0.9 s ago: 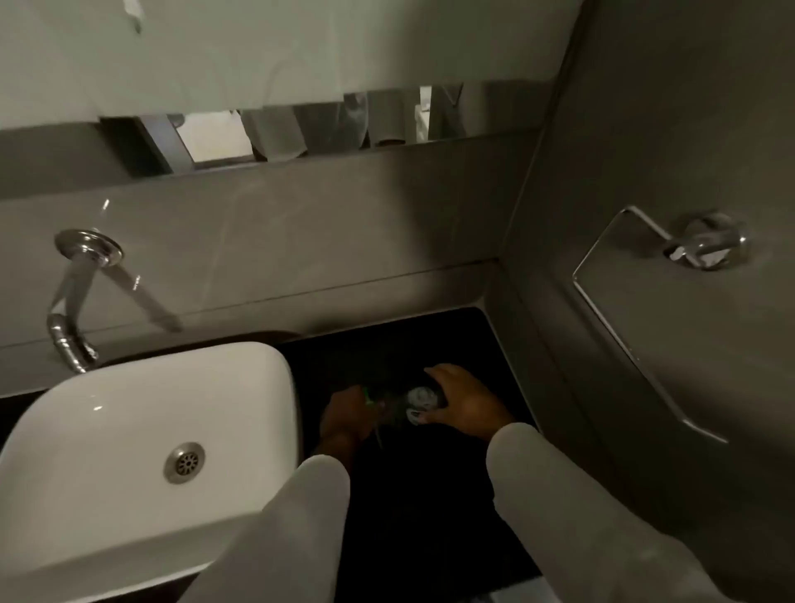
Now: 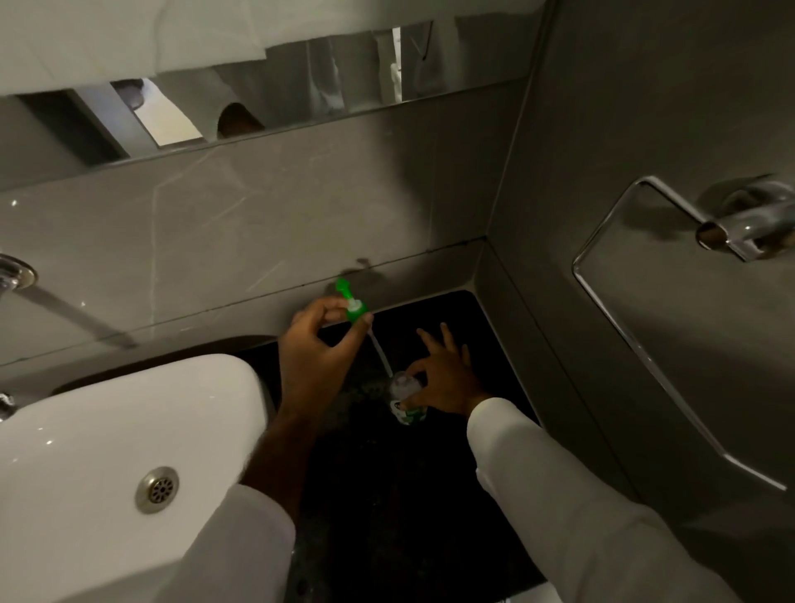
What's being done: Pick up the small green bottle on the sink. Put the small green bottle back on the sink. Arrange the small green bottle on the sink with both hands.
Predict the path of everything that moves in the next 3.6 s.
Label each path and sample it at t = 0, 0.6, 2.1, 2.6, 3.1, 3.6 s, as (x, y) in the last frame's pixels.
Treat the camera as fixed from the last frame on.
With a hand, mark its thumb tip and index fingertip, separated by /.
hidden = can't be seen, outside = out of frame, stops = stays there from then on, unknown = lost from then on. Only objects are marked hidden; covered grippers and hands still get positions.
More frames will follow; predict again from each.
green pump cap with tube: (355, 308) (395, 343) (412, 365) (410, 368) (409, 376) (410, 386)
left hand: (367, 318)/(353, 305) (403, 358)/(390, 345) (410, 380)/(397, 348) (404, 381)/(407, 358) (400, 387)/(411, 357) (407, 379)/(420, 377)

